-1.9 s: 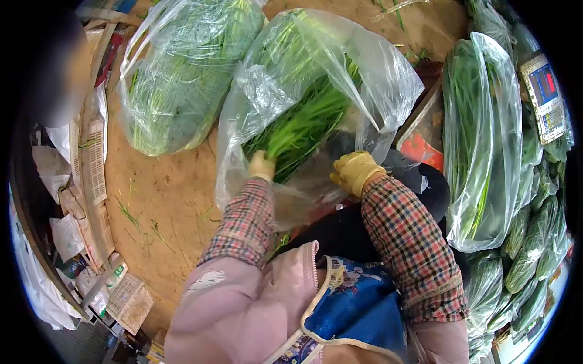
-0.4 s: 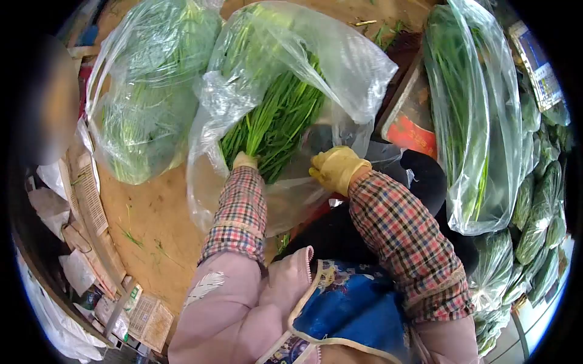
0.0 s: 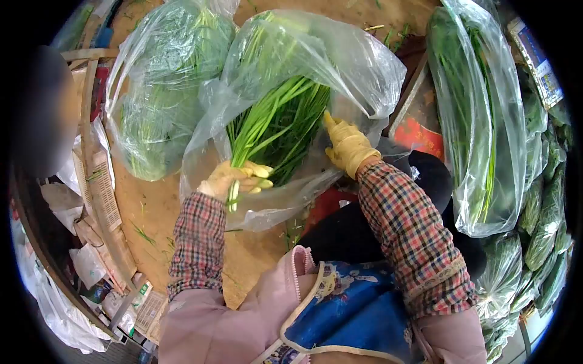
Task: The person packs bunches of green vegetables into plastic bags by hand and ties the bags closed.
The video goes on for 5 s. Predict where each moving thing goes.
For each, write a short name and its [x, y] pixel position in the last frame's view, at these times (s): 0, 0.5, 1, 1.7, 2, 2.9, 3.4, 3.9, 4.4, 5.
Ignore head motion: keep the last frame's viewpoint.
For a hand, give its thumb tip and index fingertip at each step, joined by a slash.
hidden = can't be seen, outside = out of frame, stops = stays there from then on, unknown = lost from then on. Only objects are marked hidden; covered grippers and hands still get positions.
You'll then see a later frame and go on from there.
large clear plastic bag of chives: [290, 114] [290, 114] [280, 108] [289, 106] [289, 106] [289, 106] [289, 106] [289, 106] [289, 97] [334, 20]
clear plastic bag of chives: [475, 118] [475, 118] [475, 118] [475, 118] [475, 118] [475, 118] [480, 111] [505, 121] stops
small bunch of green chives: [260, 127] [236, 115] [346, 103] [335, 116] [342, 106] outside [476, 91] hidden hidden hidden
left hand: [252, 169]/[263, 167] [264, 152]/[273, 144] [225, 151]/[219, 147] [241, 166]/[233, 154] [250, 156]/[240, 154] [416, 121]/[414, 112] [456, 7]/outside [323, 114]/[324, 102] [251, 12]/outside [292, 36]/[265, 31]
right hand: [326, 145]/[325, 122] [329, 110]/[311, 134] [324, 110]/[321, 114] [314, 124]/[312, 128] [322, 125]/[322, 128] [417, 339]/outside [508, 157]/[523, 130] [500, 160]/[522, 133] [395, 12]/[393, 8] outside

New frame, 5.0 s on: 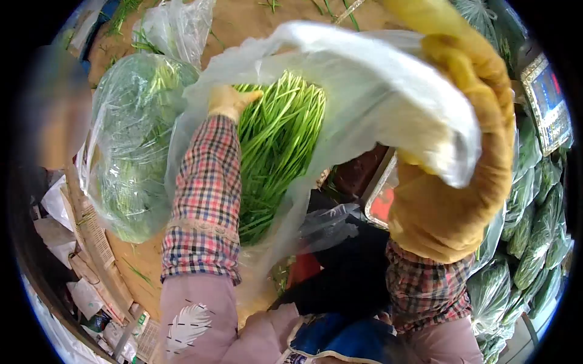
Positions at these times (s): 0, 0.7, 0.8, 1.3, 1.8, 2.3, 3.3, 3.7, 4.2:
large clear plastic bag of chives: [282, 146] [314, 137] [318, 137] [330, 133] [310, 157] [258, 208] stops
thick bunch of green chives: hidden hidden hidden [303, 132] [246, 148] [259, 227] [241, 238] [214, 293] [279, 276]
left hand: [258, 92]/[229, 84] [280, 92]/[268, 87] [281, 91]/[270, 86] [288, 90]/[278, 86] [296, 133]/[290, 124] [336, 244]/[331, 241] [246, 245]/[277, 227] [207, 305]/[236, 287] [252, 290]/[281, 283]
right hand: [493, 135]/[478, 69] [500, 143]/[490, 92] [502, 141]/[493, 91] [508, 135]/[500, 92] [511, 123]/[507, 95] [506, 354]/[550, 262] [261, 291]/[284, 226] [273, 337]/[266, 286] [327, 325]/[346, 276]

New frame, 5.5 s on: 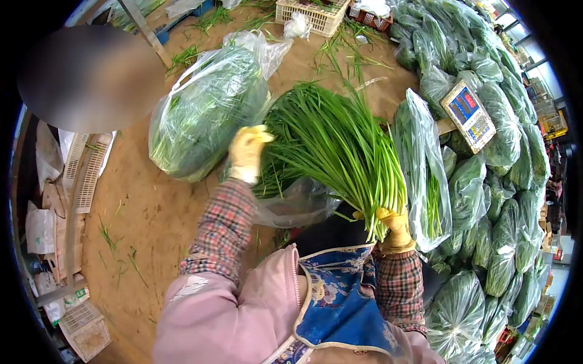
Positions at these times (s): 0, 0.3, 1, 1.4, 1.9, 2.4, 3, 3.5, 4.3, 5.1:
large clear plastic bag of chives: [278, 177] [386, 174] stops
clear plastic bag of chives: [424, 171] [424, 171] [424, 171] [424, 171] [421, 168] [420, 163] [424, 182] [431, 202] [402, 185] [387, 182]
thick bunch of green chives: [342, 146] [347, 142] [422, 155] [461, 175] [412, 130] [430, 168] hidden hidden hidden hidden
left hand: [261, 136]/[262, 133] [251, 163]/[283, 180] [462, 122]/[460, 117] [418, 119]/[438, 101] [428, 99]/[431, 90] [435, 75]/[429, 70] [429, 117]/[434, 100] [470, 155]/[468, 161] [401, 122]/[397, 119] [363, 125]/[355, 116]
right hand: [381, 209]/[378, 181] [382, 207]/[379, 178] [438, 228]/[455, 205] [461, 215]/[473, 202] [437, 202]/[444, 188] [442, 224]/[451, 210] [430, 251]/[448, 234] [506, 199]/[506, 197] [407, 142]/[416, 118] [442, 213]/[443, 209]

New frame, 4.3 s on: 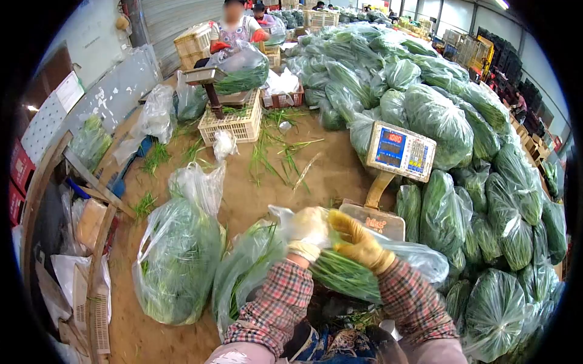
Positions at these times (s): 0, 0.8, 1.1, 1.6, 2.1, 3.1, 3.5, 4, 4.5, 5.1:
large clear plastic bag of chives: [248, 268] [248, 268] [248, 268] [248, 268] [248, 268] [248, 268] [248, 268] [248, 268] [256, 293] [261, 288]
clear plastic bag of chives: [364, 266] [354, 266] [371, 274] [381, 278] [380, 282] [370, 230] [374, 232] [369, 239] stops
left hand: [328, 220]/[324, 219] [297, 239]/[290, 231] [310, 247]/[310, 247] [326, 210]/[334, 216] [315, 255]/[306, 255] [404, 242]/[404, 224] [398, 290]/[397, 288] [265, 274]/[264, 273] [239, 305]/[227, 292] [250, 332]/[243, 335]
right hand: [336, 244]/[335, 215] [415, 269]/[416, 263] [447, 284]/[455, 266] [448, 261]/[461, 243] [454, 270]/[455, 256] [446, 242]/[440, 242] [454, 252]/[459, 239] [385, 256]/[389, 238] [282, 299]/[287, 284] [282, 302]/[279, 291]

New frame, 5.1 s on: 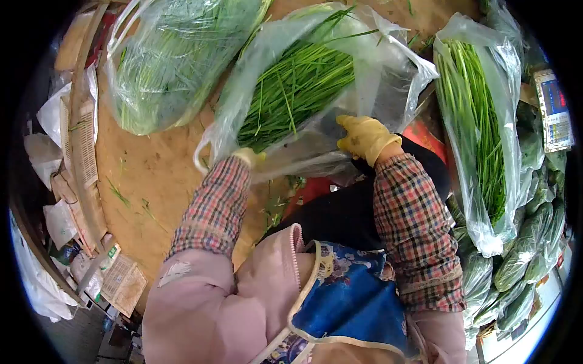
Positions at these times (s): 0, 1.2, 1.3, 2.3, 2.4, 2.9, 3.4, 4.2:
large clear plastic bag of chives: [310, 96] [320, 54] [322, 54] [317, 86] [318, 85] [343, 87] stops
small bunch of green chives: hidden hidden hidden [278, 72] [255, 73] [319, 99] [443, 352] hidden
left hand: [263, 149]/[251, 149] [267, 85]/[236, 65] [257, 82]/[240, 70] [278, 89]/[267, 88] [260, 86]/[251, 83] [316, 118]/[350, 105] [510, 96]/[524, 45] [347, 105]/[342, 97]
right hand: [341, 136]/[340, 115] [360, 42]/[394, 9] [362, 42]/[395, 11] [382, 67]/[407, 51] [383, 70]/[402, 55] [325, 164]/[368, 99] [502, 247]/[537, 241] [446, 119]/[498, 85]

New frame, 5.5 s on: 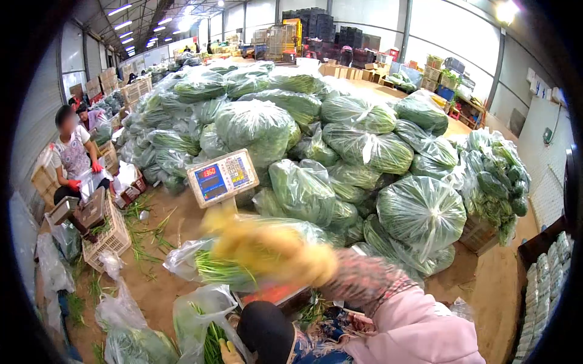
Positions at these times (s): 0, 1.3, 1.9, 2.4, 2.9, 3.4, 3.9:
large clear plastic bag of chives: [208, 328] [195, 339] [176, 325] [170, 304] [178, 319] [207, 346] [210, 348]
bunch of green chives: hidden hidden hidden hidden [198, 336] [200, 359] [198, 359]
left hand: [230, 343]/[218, 338] [182, 326]/[178, 324] [209, 300]/[201, 300] [213, 300]/[206, 299] [207, 299]/[203, 296] [193, 351]/[184, 349] [212, 348]/[203, 341]
right hand: [256, 260]/[236, 232] [203, 304]/[199, 287] [186, 295]/[183, 291] [183, 298]/[178, 292] [187, 290]/[186, 288] [204, 285]/[204, 283] [208, 280]/[209, 279]

